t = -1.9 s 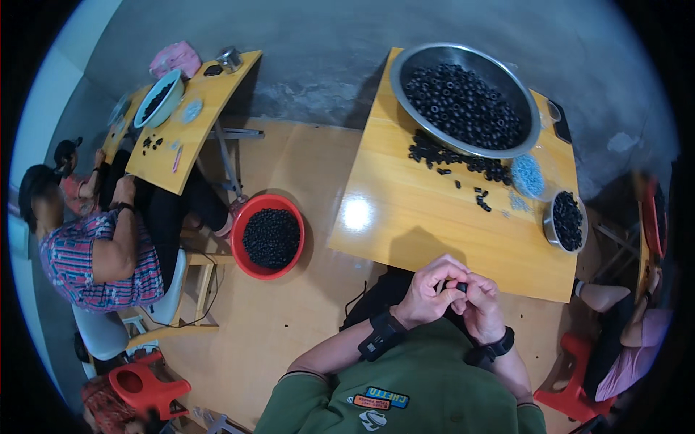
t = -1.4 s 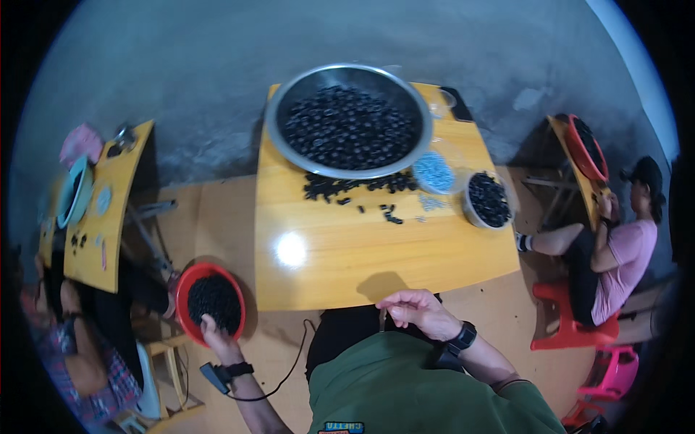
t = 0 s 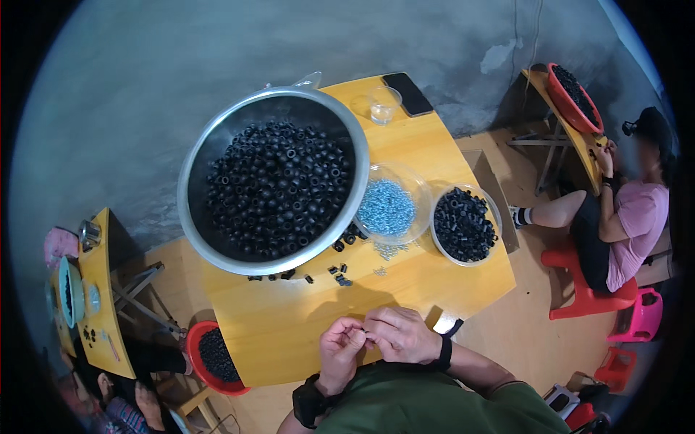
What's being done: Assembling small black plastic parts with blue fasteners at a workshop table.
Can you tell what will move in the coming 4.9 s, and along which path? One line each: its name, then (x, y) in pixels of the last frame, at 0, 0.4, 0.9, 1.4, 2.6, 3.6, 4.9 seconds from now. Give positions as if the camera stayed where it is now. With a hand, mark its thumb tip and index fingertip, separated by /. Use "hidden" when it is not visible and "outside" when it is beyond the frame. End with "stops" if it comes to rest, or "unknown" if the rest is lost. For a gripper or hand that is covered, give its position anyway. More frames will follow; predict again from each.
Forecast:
round black plastic cap: hidden hidden hidden hidden (326, 314) (342, 353) (352, 351)
small black plastic insert: (364, 331) (366, 326) (386, 299) hidden (394, 312) hidden hidden
left hand: (362, 333)/(362, 326) (361, 335)/(362, 328) (349, 334)/(340, 309) (320, 324)/(312, 309) (322, 320)/(329, 308) (336, 355)/(343, 349) (348, 356)/(352, 345)
right hand: (375, 335)/(370, 330) (371, 331)/(368, 326) (389, 304)/(384, 299) (396, 320)/(388, 316) (391, 316)/(385, 314) (394, 266)/(389, 262) (374, 354)/(366, 354)

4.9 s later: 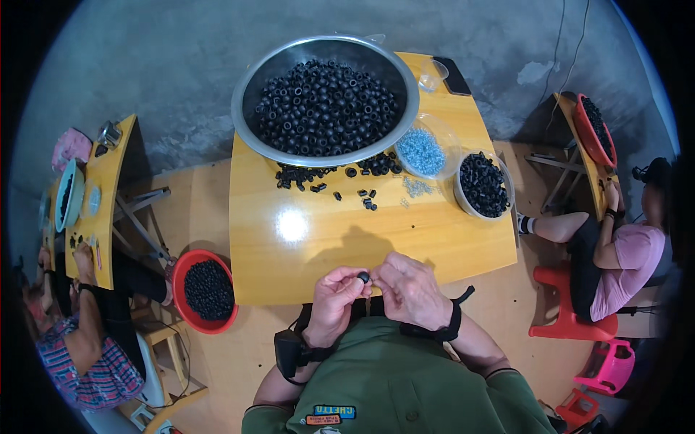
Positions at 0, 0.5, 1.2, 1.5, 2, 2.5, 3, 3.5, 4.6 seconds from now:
small black plastic insert: hidden hidden hidden hidden (404, 263) (399, 278) (390, 279) (389, 280) hidden
left hand: (359, 282)/(364, 271) (356, 279)/(366, 273) (367, 286)/(372, 278) (366, 284)/(374, 277) (360, 281)/(370, 275) (360, 283)/(368, 277) (365, 285)/(372, 280) (370, 285)/(377, 280) (376, 289)/(375, 285)
right hand: (386, 282)/(380, 279) (380, 288)/(381, 281) (384, 291)/(383, 280) (384, 291)/(380, 284) (406, 269)/(393, 263) (399, 283)/(397, 277) (393, 286)/(390, 279) (393, 283)/(394, 279) (397, 288)/(387, 287)

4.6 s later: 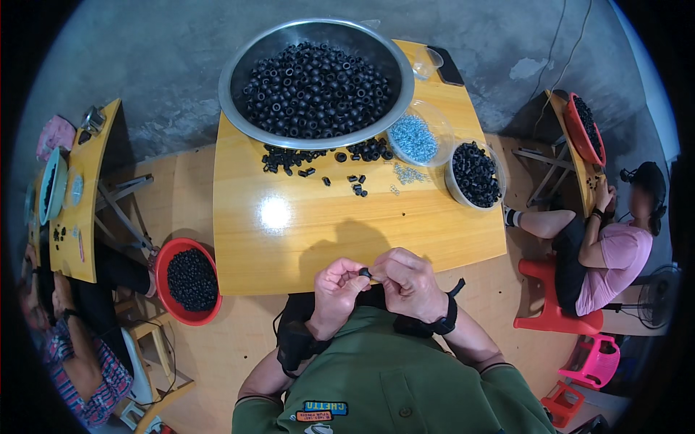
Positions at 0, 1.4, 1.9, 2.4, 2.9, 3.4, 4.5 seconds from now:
round black plastic cap: (364, 272) (369, 282) (371, 282) (371, 287) (363, 277) stops
left hand: (366, 277)/(365, 273) (374, 284)/(369, 279) (375, 288)/(372, 281) (379, 289)/(377, 281) (369, 278)/(367, 270) (366, 276)/(366, 269) (369, 281)/(368, 274)
right hand: (387, 277)/(378, 275) (380, 287)/(385, 284) (380, 286)/(381, 286) (376, 295)/(364, 285) (371, 273)/(359, 278) (372, 268)/(359, 277) (375, 265)/(357, 276)

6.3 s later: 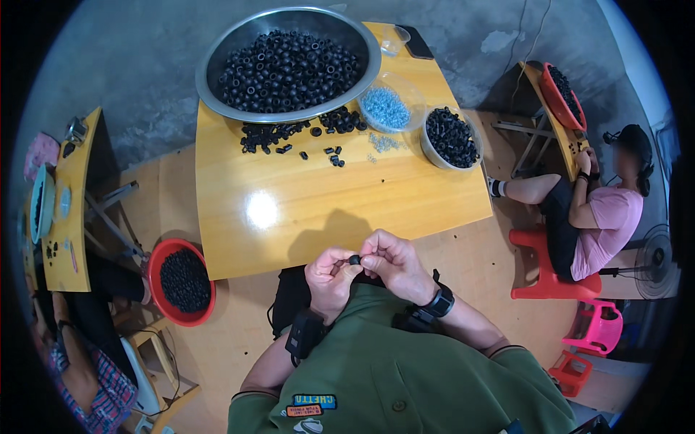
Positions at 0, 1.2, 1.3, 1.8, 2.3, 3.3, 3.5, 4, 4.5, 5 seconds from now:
round black plastic cap: (354, 260) (351, 259) (348, 254) (348, 250) (348, 252) (345, 256) (314, 261) hidden hidden hidden
left hand: (359, 264)/(355, 257) (361, 263)/(354, 256) (358, 258)/(350, 252) (353, 253)/(347, 245) (356, 255)/(351, 247) (348, 257)/(344, 247) (314, 265)/(309, 254) (170, 296)/(179, 292) (235, 226)/(248, 212) (298, 188)/(308, 181)
right hand: (362, 260)/(364, 257) (362, 256)/(362, 254) (359, 250)/(359, 250) (361, 239)/(345, 245) (358, 236)/(343, 252) (351, 240)/(337, 259) (335, 243)/(315, 266) (330, 251)/(322, 249) (348, 181)/(352, 165) (354, 184)/(356, 175)

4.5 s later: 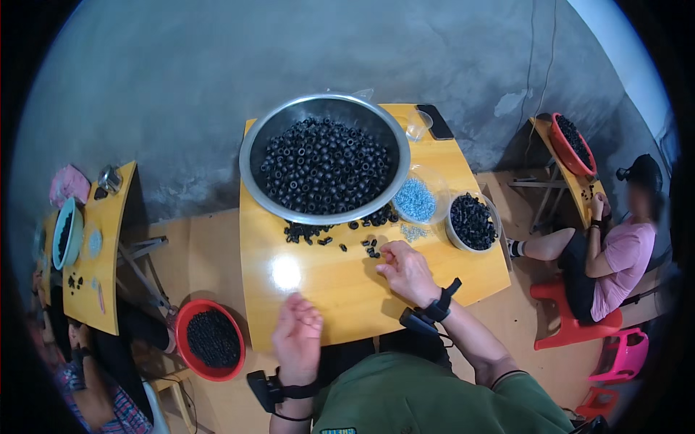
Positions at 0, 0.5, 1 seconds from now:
left hand: (283, 309)/(294, 297) (338, 277)/(346, 269) (339, 280)/(344, 271)
right hand: (382, 268)/(385, 254) (387, 270)/(388, 263) (365, 244)/(368, 239)

